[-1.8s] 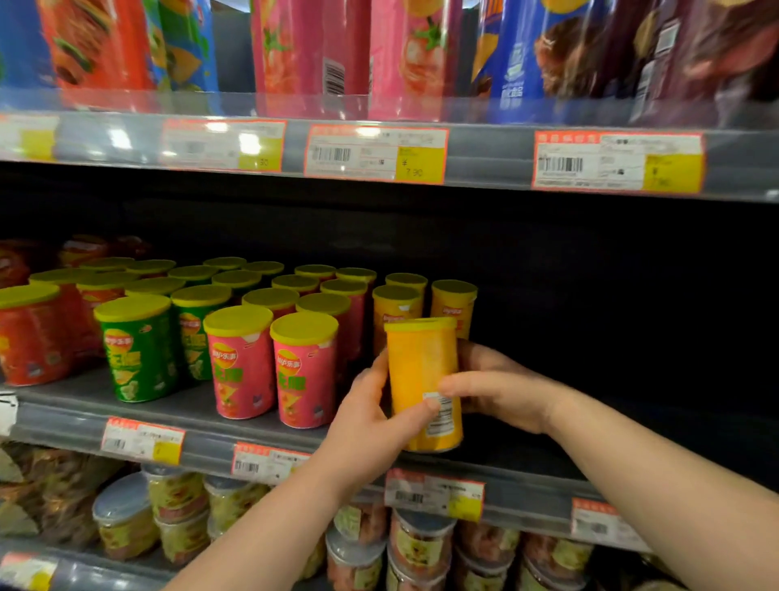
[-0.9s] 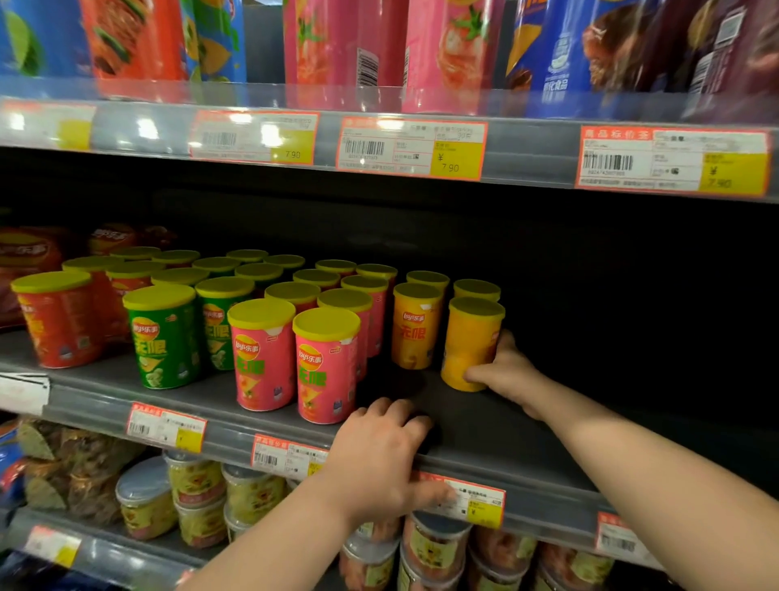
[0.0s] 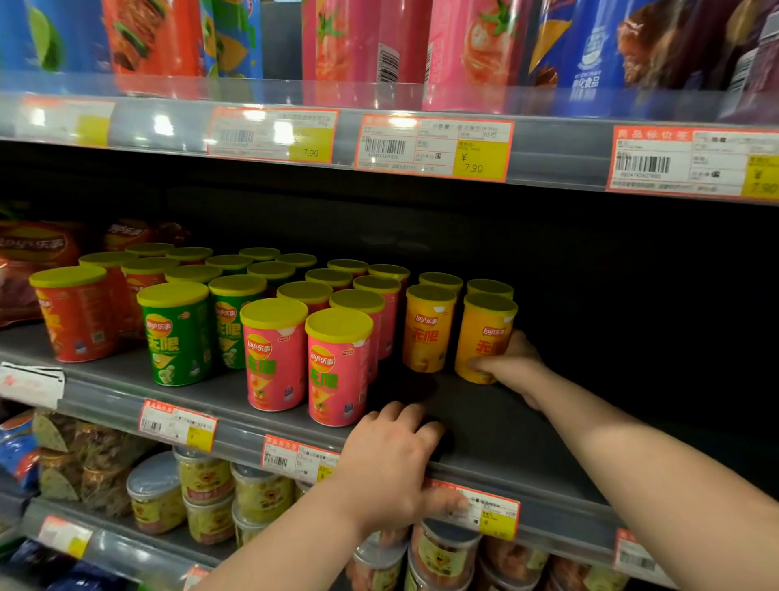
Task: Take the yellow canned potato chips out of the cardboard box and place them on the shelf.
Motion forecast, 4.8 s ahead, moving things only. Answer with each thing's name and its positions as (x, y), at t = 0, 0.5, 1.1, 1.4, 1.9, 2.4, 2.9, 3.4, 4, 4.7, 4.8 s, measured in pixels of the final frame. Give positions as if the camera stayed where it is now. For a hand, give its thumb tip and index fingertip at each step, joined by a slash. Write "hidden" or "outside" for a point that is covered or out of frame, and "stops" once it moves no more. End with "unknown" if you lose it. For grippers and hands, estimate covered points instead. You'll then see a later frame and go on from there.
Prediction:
left hand: (465, 499)/(444, 416) (461, 494)/(443, 416) (454, 494)/(445, 441) (429, 561)/(431, 493) outside outside outside unknown
right hand: (463, 363)/(496, 332) (466, 370)/(498, 343) (470, 441)/(480, 425) (446, 540)/(459, 506) outside outside outside outside outside outside outside

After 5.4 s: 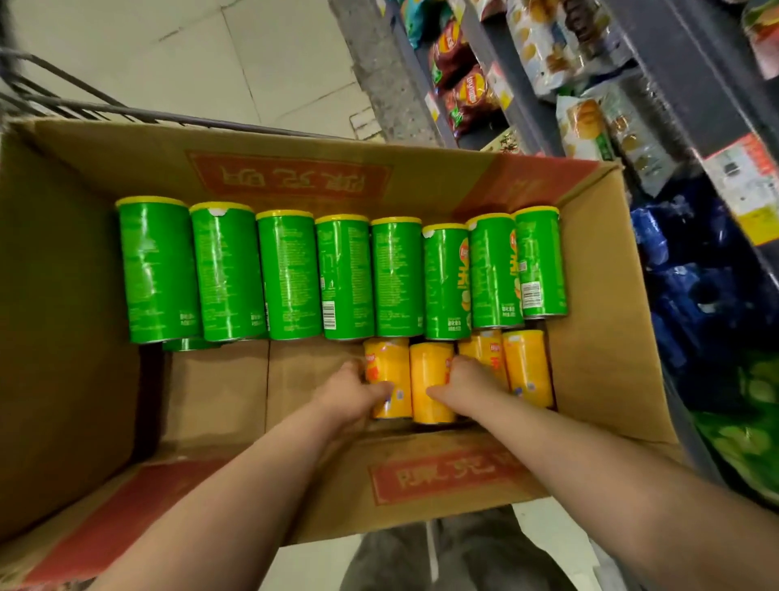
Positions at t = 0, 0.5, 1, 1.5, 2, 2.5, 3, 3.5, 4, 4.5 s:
yellow potato chip can: (432, 383) (424, 385) (443, 385) (456, 388) (461, 447) outside hidden hidden hidden hidden
yellow potato chip can: (388, 378) (381, 383) (383, 399) (376, 389) (358, 405) outside outside outside hidden hidden
left hand: (391, 383)/(361, 367) (409, 388)/(378, 383) (401, 385)/(386, 403) (409, 397)/(367, 373) (382, 451)/(336, 382) outside outside unknown
right hand: (427, 385)/(449, 361) (405, 389)/(442, 370) (425, 373)/(456, 369) (435, 387)/(462, 373) (426, 442)/(487, 406) outside outside unknown

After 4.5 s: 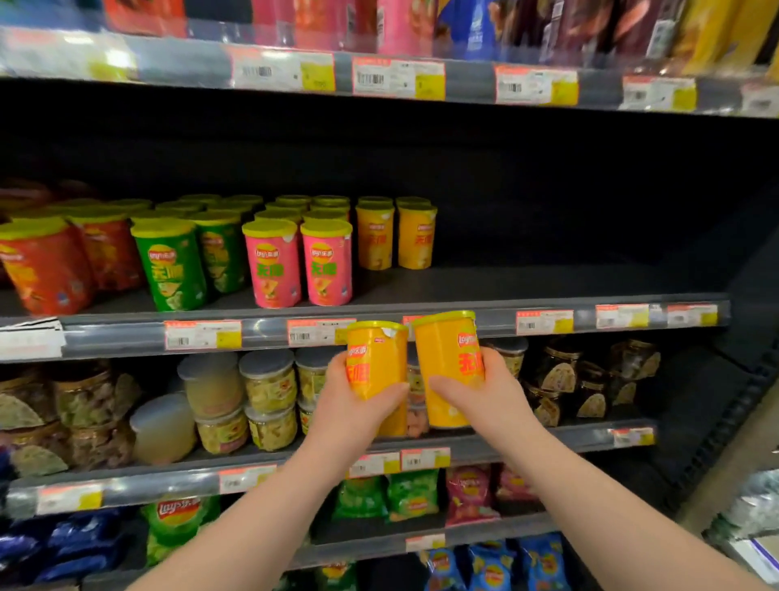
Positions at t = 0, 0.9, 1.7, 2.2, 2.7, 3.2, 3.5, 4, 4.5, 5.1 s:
yellow potato chip can: (450, 369) (387, 245) (378, 249) stops
yellow potato chip can: (377, 378) (323, 297) (347, 291) (407, 248) (427, 250) (421, 248) stops
left hand: (403, 377)/(357, 346) (348, 293)/(297, 269) (367, 290)/(323, 260) (434, 267)/(392, 229) (420, 323)/(399, 292) (421, 322)/(399, 291) (418, 321)/(400, 290) (411, 336)/(400, 309) (374, 428)/(359, 406) (367, 575)/(335, 546)
right hand: (428, 373)/(456, 348) (364, 255)/(399, 234) (378, 270)/(398, 243) (401, 254)/(403, 246) (420, 258)/(432, 235) (417, 269)/(429, 246) (422, 267)/(441, 250) (413, 309)/(412, 292) (384, 413)/(391, 399) (386, 543)/(380, 511)

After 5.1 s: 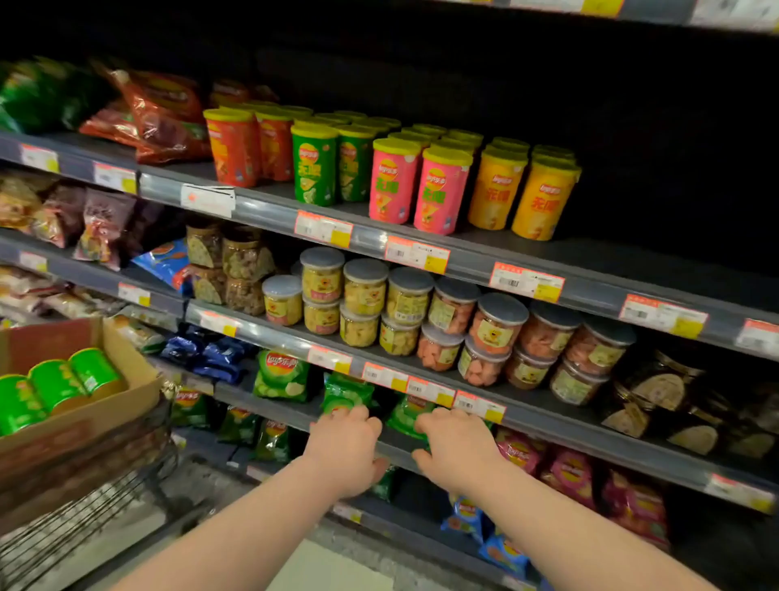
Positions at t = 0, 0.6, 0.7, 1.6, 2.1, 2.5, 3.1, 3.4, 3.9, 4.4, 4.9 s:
yellow potato chip can: hidden hidden hidden (63, 440) (63, 440) (63, 440) (63, 440) (63, 440) (65, 446) (56, 445) (24, 443)
left hand: (389, 458)/(372, 428) (246, 584)/(228, 545) (214, 590)/(201, 549) outside outside outside (33, 461)/(25, 468) (56, 465)/(46, 479) (87, 448)/(58, 472) (76, 444)/(61, 473) (47, 442)/(30, 474)
right hand: (412, 443)/(416, 420) (306, 536)/(310, 511) (279, 541)/(283, 511) outside outside (68, 407)/(80, 403) (107, 432)/(124, 420) (99, 433)/(125, 422) (107, 442)/(131, 428) (92, 448)/(128, 438) (81, 425)/(118, 422)

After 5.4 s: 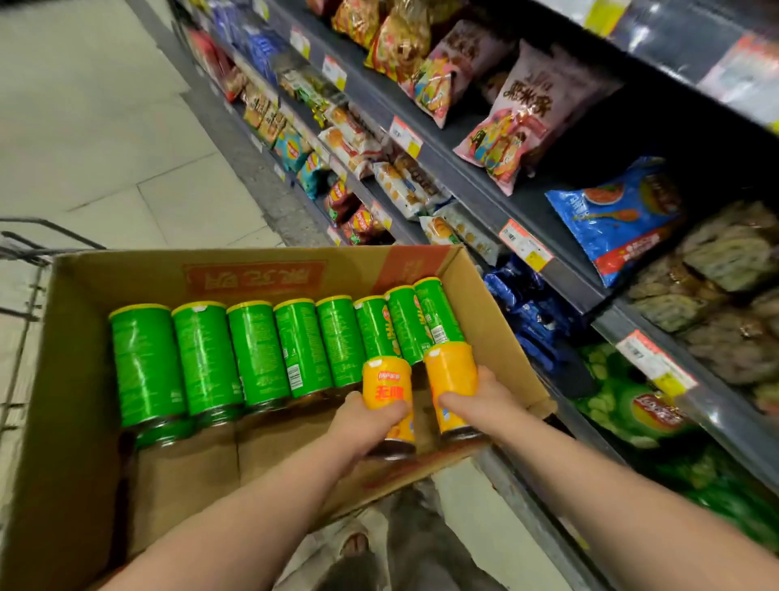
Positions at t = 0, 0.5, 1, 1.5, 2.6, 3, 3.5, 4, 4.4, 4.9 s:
yellow potato chip can: (454, 388) (470, 432) outside hidden hidden hidden hidden hidden hidden hidden
yellow potato chip can: (388, 405) (383, 432) (536, 540) outside hidden hidden hidden hidden hidden hidden
left hand: (410, 399)/(380, 404) (416, 433)/(377, 411) (575, 563)/(516, 499) outside unknown
right hand: (437, 397)/(465, 375) (443, 435)/(481, 407) outside/(679, 567) outside unknown

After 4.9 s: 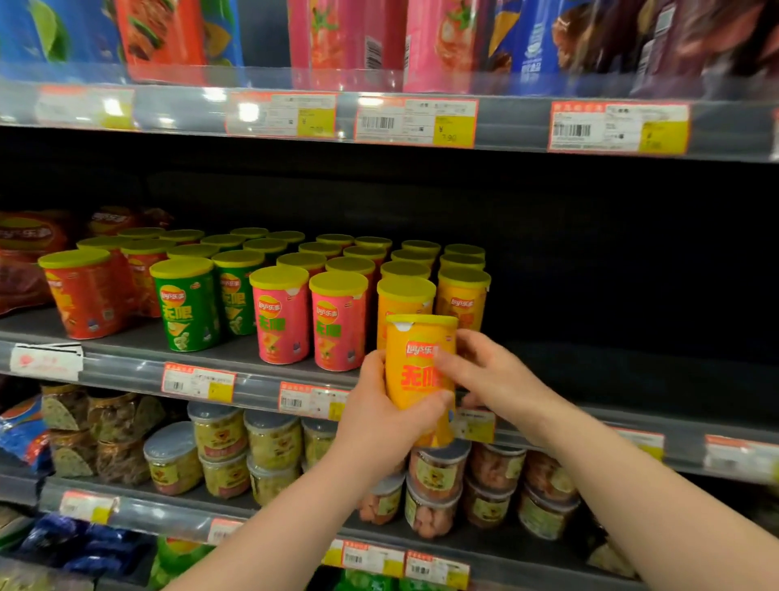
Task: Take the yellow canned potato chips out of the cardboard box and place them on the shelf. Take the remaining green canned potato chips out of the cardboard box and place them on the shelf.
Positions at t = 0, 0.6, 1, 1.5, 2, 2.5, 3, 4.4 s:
yellow potato chip can: (420, 378) (474, 335) (472, 336) (471, 337) (469, 335) (469, 335) (469, 335) hidden
left hand: (451, 387)/(413, 351) (408, 418)/(389, 387) (405, 430)/(389, 393) (412, 421)/(396, 372) (390, 447)/(384, 409) (366, 543)/(364, 498) outside outside
right hand: (423, 352)/(429, 331) (461, 337)/(490, 299) (460, 364)/(487, 324) (460, 366)/(486, 325) (476, 375)/(492, 339) (425, 524)/(438, 488) outside outside

